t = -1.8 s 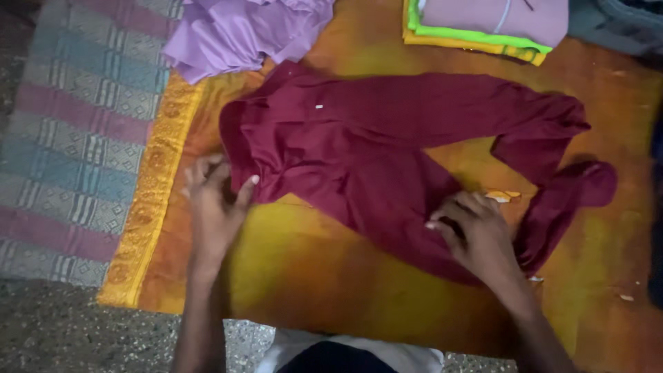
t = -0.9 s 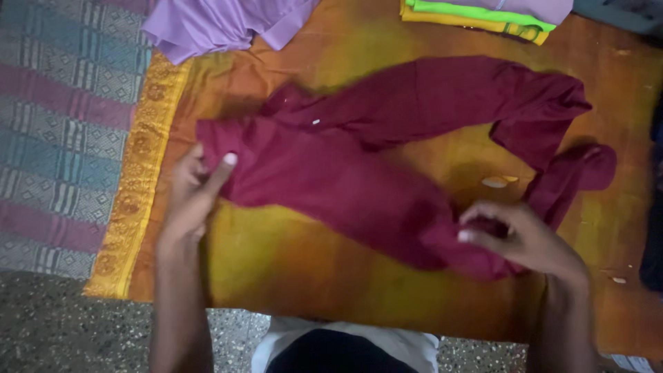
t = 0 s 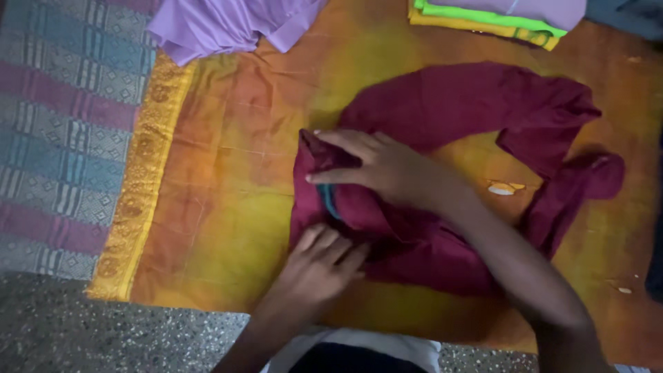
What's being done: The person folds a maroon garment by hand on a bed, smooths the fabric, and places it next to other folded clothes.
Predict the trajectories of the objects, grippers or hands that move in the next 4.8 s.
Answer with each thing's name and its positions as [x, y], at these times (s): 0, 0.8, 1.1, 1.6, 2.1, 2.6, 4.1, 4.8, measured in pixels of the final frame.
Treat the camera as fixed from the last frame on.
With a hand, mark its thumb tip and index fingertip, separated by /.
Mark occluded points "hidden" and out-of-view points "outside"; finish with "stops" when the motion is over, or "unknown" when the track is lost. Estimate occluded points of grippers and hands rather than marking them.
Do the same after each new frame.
maroon leggings: [430, 223] [402, 214] [389, 160] [373, 181] [412, 196] [397, 204] [314, 191] [303, 189]
left hand: [356, 275]/[366, 246] [318, 278]/[307, 258] [312, 234]/[288, 212] [279, 237]/[269, 240] [274, 240]/[252, 231] [258, 246]/[251, 237] [198, 259]/[184, 245] [173, 203]/[145, 192]
right hand: [356, 173]/[312, 178] [396, 171]/[393, 153] [375, 217]/[384, 179] [378, 228]/[388, 212] [454, 170]/[442, 149] [455, 138]/[459, 119] [218, 126]/[220, 98] [314, 120]/[323, 100]

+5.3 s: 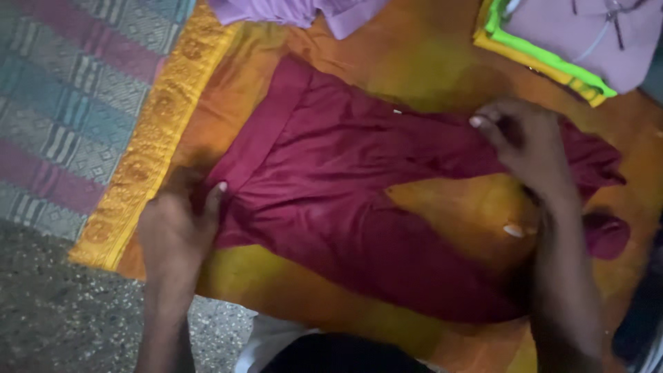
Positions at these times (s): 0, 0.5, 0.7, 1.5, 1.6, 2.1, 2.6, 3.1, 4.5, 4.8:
maroon leggings: [373, 186] [390, 178] [403, 175] [398, 154] [428, 167] [456, 180] [407, 153] [425, 192] [423, 182] [402, 176]
left hand: [224, 184]/[197, 173] [345, 86]/[353, 51] [339, 69]/[340, 55] [415, 189]/[418, 162] [434, 270]/[455, 228] [450, 279]/[454, 272] [473, 180]/[488, 156] [483, 118]/[492, 114] [464, 65]/[460, 59] [428, 51]/[421, 41]
right hand: [472, 127]/[477, 122] [513, 149]/[543, 107] [569, 188]/[581, 174] [590, 249]/outside [559, 265]/[624, 258] outside/[662, 362] [581, 232]/[607, 228] outside [468, 207]/[471, 198] [489, 189]/[492, 180]

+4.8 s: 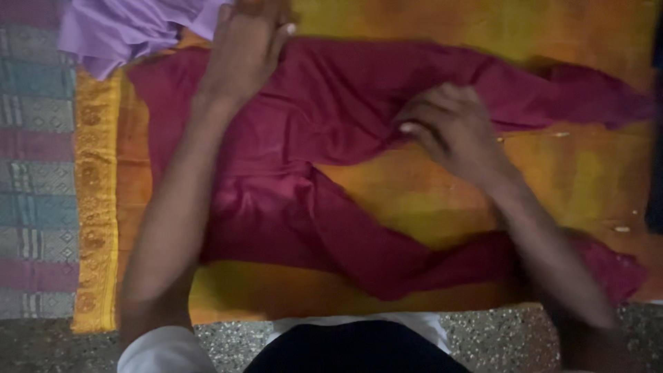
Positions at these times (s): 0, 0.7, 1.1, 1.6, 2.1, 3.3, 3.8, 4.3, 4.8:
maroon leggings: [321, 155] [311, 163] [315, 158] [327, 150] [328, 146] [314, 125] [339, 121] [344, 109] [383, 99]
left hand: [289, 33]/[280, 27] [202, 94]/[179, 75] [173, 96]/[160, 81] [146, 72]/[142, 74] [127, 66]/[123, 74] [173, 1]/[164, 2] [321, 168]/[320, 144] [332, 154]/[316, 131] [377, 127]/[362, 109]
right hand: [406, 132]/[405, 123] [444, 73]/[451, 63] [472, 74]/[488, 49] [468, 73]/[477, 61] [473, 102]/[484, 82] [462, 5]/outside [378, 151]/[375, 139] [566, 108]/[596, 86] [619, 155]/outside

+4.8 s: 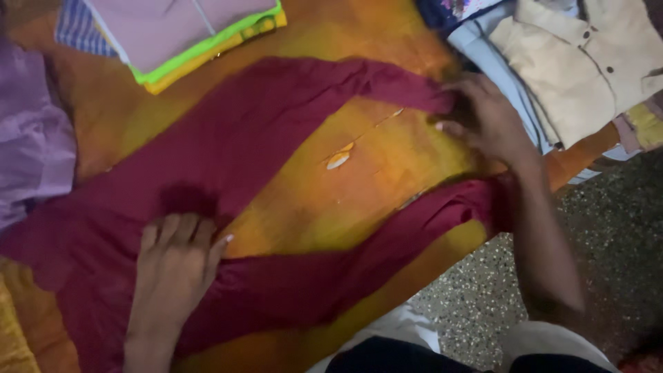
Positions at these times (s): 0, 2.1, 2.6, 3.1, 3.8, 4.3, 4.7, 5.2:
maroon leggings: [218, 212] [259, 185] [272, 172] [259, 185] [242, 199] [257, 172] [205, 151] [226, 113]
left hand: [228, 236]/[209, 229] [448, 10]/outside unknown
right hand: [441, 129]/[446, 89] [498, 38]/[511, 27] [472, 43]/[484, 34] [476, 20]/[465, 12] [478, 43]/[457, 16] [482, 41]/outside [480, 41]/outside [475, 10]/outside

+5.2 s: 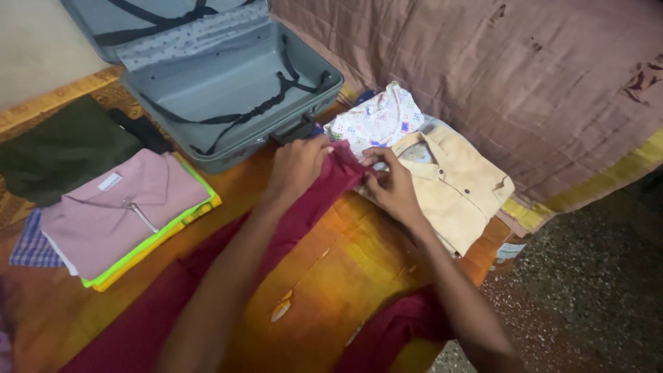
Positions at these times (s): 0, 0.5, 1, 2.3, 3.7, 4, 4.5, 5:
maroon leggings: [166, 300] [176, 294] [173, 309] outside outside outside outside outside
left hand: [331, 148]/[328, 146] [326, 143]/[323, 141] [326, 146]/[323, 141] outside outside outside outside outside
right hand: [369, 178]/[365, 158] [335, 194]/[350, 180] [347, 183]/[362, 174] [250, 316]/[239, 287] [212, 298]/[211, 289] [213, 296]/[211, 287] [217, 314]/[213, 299] outside

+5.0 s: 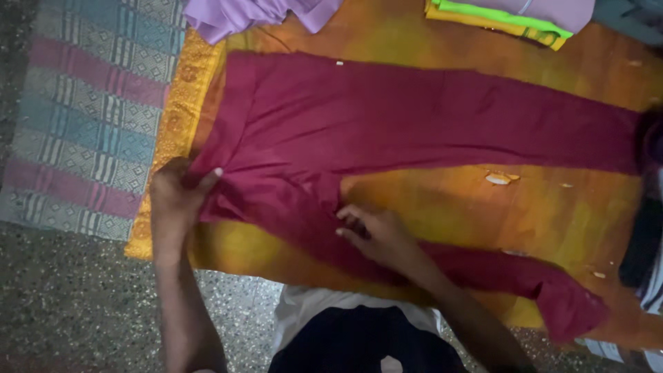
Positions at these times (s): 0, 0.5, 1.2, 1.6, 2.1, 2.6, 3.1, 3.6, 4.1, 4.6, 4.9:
maroon leggings: [347, 161] [343, 157] [346, 171] [351, 166] [364, 156] [387, 148] [387, 146] [396, 149] [374, 138] [395, 141] [402, 143]
left hand: [221, 174]/[207, 167] [226, 114]/[205, 99] [279, 77]/[274, 58] [271, 58]/[265, 49] [352, 178]/[352, 162] [346, 171]/[350, 159] [331, 163]/[330, 165] [363, 145]/[361, 133] [419, 67]/[417, 59] [492, 88]/[496, 70] [507, 102]/[513, 84]
right hand: [342, 230]/[342, 212] [351, 197]/[348, 172] [379, 170]/[373, 152] [572, 96]/[585, 75] [449, 175]/[459, 166] [569, 161]/[584, 150] [638, 164]/[649, 158] [647, 198]/[657, 184] [605, 123]/[613, 121] [590, 134]/[603, 127] [607, 141]/[621, 132]

